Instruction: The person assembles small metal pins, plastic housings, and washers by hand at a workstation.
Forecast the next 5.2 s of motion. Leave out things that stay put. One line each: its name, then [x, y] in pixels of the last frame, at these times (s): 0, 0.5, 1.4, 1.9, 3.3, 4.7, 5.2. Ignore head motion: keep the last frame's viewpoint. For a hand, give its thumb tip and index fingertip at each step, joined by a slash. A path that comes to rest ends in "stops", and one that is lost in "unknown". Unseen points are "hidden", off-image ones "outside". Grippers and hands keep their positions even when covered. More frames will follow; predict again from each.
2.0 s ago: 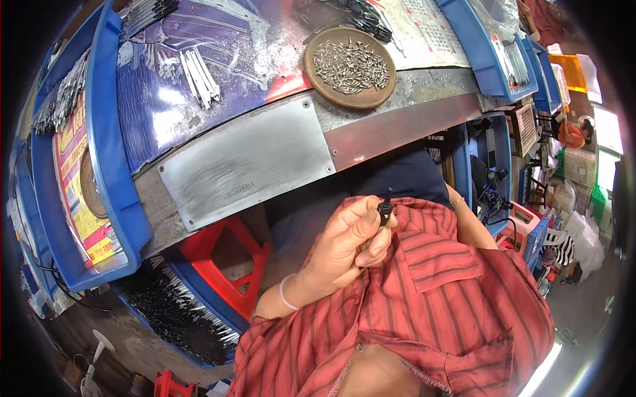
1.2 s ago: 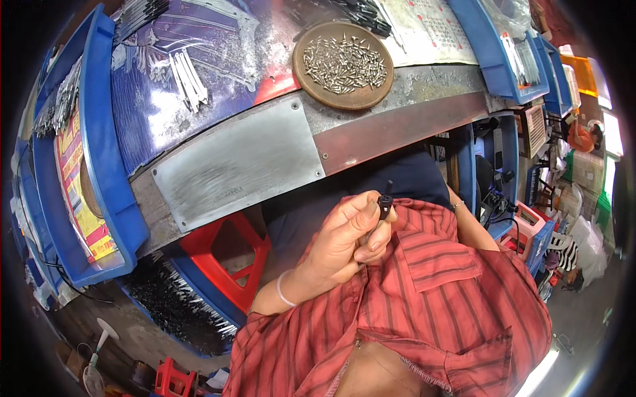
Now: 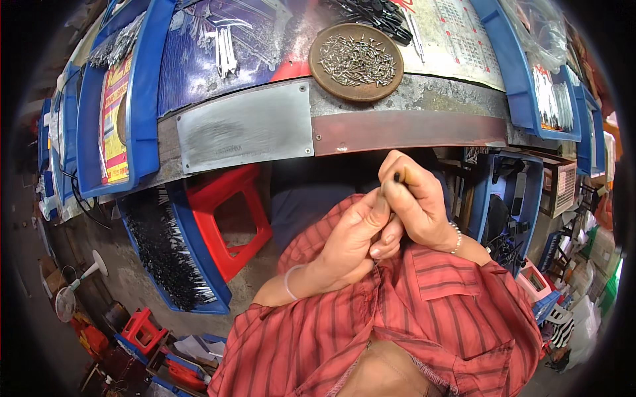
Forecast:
metal drawing compass with black head: [391, 197] [369, 204] [360, 189] [370, 184] [337, 216] [202, 2] [202, 2]
small metal pin: hidden hidden [377, 84] [377, 173] hidden hidden hidden
left hand: [377, 197]/[398, 201] [351, 187]/[378, 204] [342, 176]/[370, 181] [354, 172]/[375, 168] [340, 182]/[363, 170] [222, 139]/[208, 126] [208, 62]/[204, 53]
right hand: [382, 198]/[384, 198] [384, 79]/[385, 62] [387, 80]/[380, 76] [395, 175]/[390, 170] [373, 206]/[367, 196] [223, 6]/outside [382, 135]/[381, 118]

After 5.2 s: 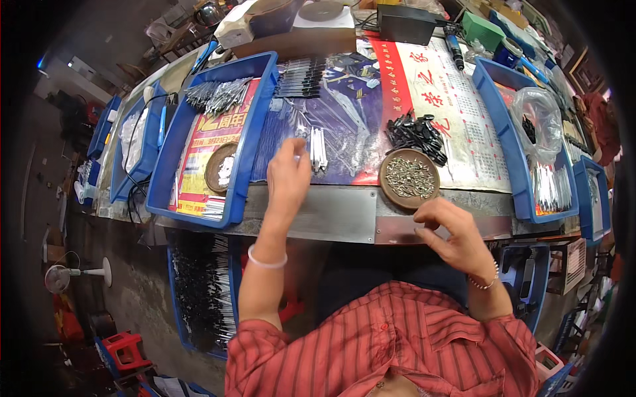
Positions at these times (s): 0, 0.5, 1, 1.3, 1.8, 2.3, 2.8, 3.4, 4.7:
silver metal compass leg: hidden hidden [327, 216] [394, 278] [412, 280] [404, 248] [423, 292] [411, 278] [402, 258]
silver metal compass leg: hidden hidden hidden [443, 158] [451, 156] [416, 245] [425, 269] [420, 273] [433, 287]
left hand: [305, 153]/[302, 144] [303, 141]/[295, 129] [326, 203]/[330, 189] [394, 281]/[399, 270] [413, 286]/[422, 278] [410, 247]/[425, 246] [430, 287]/[432, 294] [424, 285]/[419, 288] [398, 264]/[407, 261]
right hand: [422, 232]/[423, 220] [430, 231]/[432, 229] [456, 155]/[458, 149] [446, 141]/[444, 127] [451, 141]/[445, 130] [429, 271]/[431, 259] [435, 267]/[429, 267] [425, 267]/[425, 269] [426, 287]/[427, 280]

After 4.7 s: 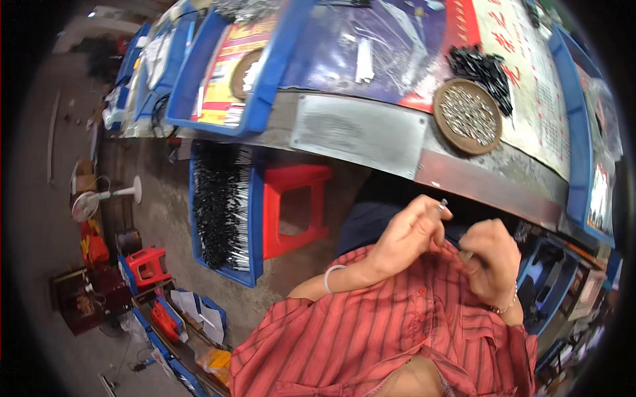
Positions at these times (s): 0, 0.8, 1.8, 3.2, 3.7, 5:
silver metal compass leg: [441, 207] [453, 233] [458, 247] [446, 246] [447, 241] [415, 217]
silver metal compass leg: [465, 255] [457, 232] [460, 246] [449, 245] [448, 242] [400, 218]
left hand: [435, 213]/[445, 212] [447, 243]/[447, 242] [451, 259]/[450, 256] [459, 221]/[457, 231] [450, 199]/[463, 222] [405, 193]/[422, 218]
right hand: [458, 253]/[463, 246] [454, 238]/[459, 230] [457, 253]/[463, 247] [459, 199]/[460, 213] [466, 202]/[466, 213] [463, 192]/[453, 170]

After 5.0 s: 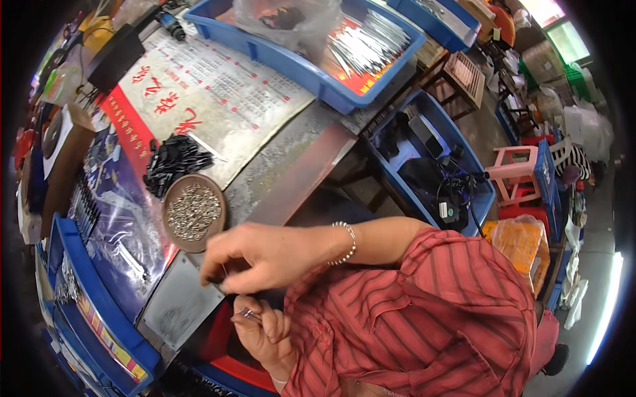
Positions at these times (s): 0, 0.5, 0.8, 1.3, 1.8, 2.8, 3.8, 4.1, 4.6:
silver metal compass leg: [249, 316] [269, 299] [293, 283] [299, 292] [297, 292] [267, 298] [245, 308] [246, 303] [254, 297]
silver metal compass leg: [253, 317] [272, 300] [295, 282] [301, 291] [299, 290] [268, 296] [246, 306] [248, 302] [255, 295]
black plastic compass head: hidden hidden [284, 262] [288, 281] [287, 279] [251, 284] [231, 293] [233, 287] [240, 280]
small metal pin: hidden hidden hidden hidden hidden hidden hidden [178, 199] [227, 270]
left hand: [225, 316]/[253, 309] [252, 295]/[274, 296] [280, 280]/[301, 281] [277, 283]/[300, 282] [274, 281]/[299, 279] [243, 289]/[266, 285] [223, 299]/[239, 293] [224, 293]/[242, 291] [234, 288]/[249, 278]
right hand: [229, 288]/[211, 283] [253, 271]/[252, 270] [272, 244]/[274, 256] [274, 269]/[279, 277] [272, 262]/[274, 273] [230, 271]/[238, 280] [186, 198]/[187, 192] [185, 195]/[183, 190] [230, 264]/[229, 258]

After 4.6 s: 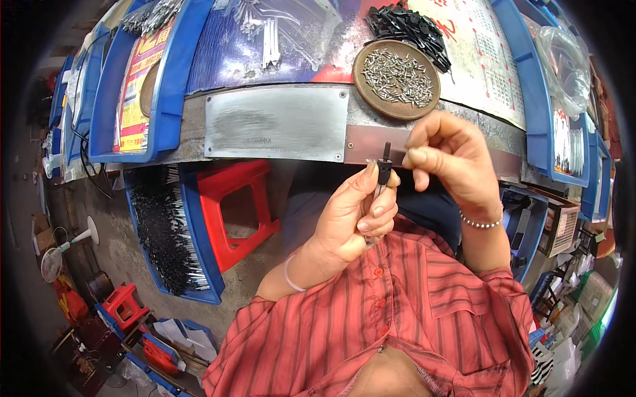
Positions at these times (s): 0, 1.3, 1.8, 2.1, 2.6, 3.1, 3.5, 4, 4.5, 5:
silver metal compass leg: [378, 195] [389, 212] [389, 220] [395, 231] [398, 224] [398, 224] [392, 224] [378, 222] [380, 208] [382, 211]
silver metal compass leg: [381, 195] [392, 213] [391, 221] [397, 231] [400, 225] [399, 225] [394, 225] [381, 222] [382, 208] [384, 211]
black plastic compass head: [385, 170] [402, 182] [403, 187] [415, 201] [411, 200] [414, 193] [404, 200] [389, 198] [388, 185] [392, 181]
small metal pin: hidden hidden hidden hidden hidden hidden hidden hidden [411, 123] [397, 186]
left hand: [366, 168]/[396, 178] [385, 180]/[404, 187] [385, 183]/[399, 199] [400, 195]/[415, 214] [396, 194]/[417, 211] [398, 196]/[419, 200] [386, 196]/[412, 206] [373, 193]/[396, 206] [373, 181]/[397, 193] [378, 180]/[394, 181]
right hand: [414, 152]/[412, 145] [406, 190]/[396, 175] [403, 190]/[399, 176] [414, 210]/[408, 192] [425, 178]/[413, 186] [410, 198]/[406, 194] [414, 173]/[409, 178] [417, 82]/[420, 78] [428, 129]/[419, 115] [411, 191]/[412, 179]

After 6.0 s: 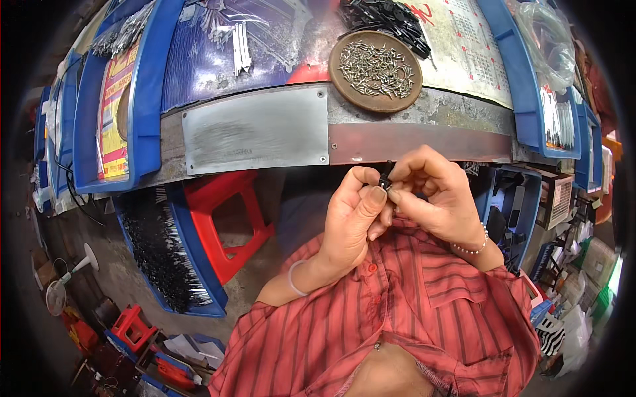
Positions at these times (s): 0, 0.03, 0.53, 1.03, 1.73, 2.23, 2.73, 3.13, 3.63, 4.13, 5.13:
silver metal compass leg: hidden hidden hidden hidden [344, 210] [358, 211] [361, 211] [363, 218] hidden hidden [370, 234]
silver metal compass leg: hidden hidden hidden hidden [347, 210] [361, 211] [363, 212] [365, 218] hidden hidden [372, 235]
black plastic compass head: [385, 182] [384, 181] [379, 176] [381, 186] [345, 183] [364, 185] [368, 184] [374, 188] [375, 187] [377, 188] [384, 195]
small metal pin: [389, 189] [388, 188] [381, 184] [387, 181] [392, 192] [375, 198] [377, 196] [379, 195] [376, 192] [376, 192] hidden
left hand: [375, 189]/[377, 182] [375, 189]/[376, 183] [372, 185]/[372, 179] [364, 188]/[383, 184] [327, 179]/[356, 188] [346, 181]/[367, 185] [354, 185]/[367, 184] [362, 189]/[371, 186] [368, 192]/[370, 189] [369, 192]/[373, 189] [366, 203]/[389, 209]
right hand: [398, 190]/[398, 173] [398, 190]/[397, 176] [391, 189]/[392, 184] [392, 181]/[394, 176] [398, 194]/[398, 189] [394, 201]/[380, 192] [389, 197]/[373, 190] [391, 197]/[393, 192] [391, 194]/[394, 176] [390, 195]/[393, 165] [375, 200]/[378, 205]

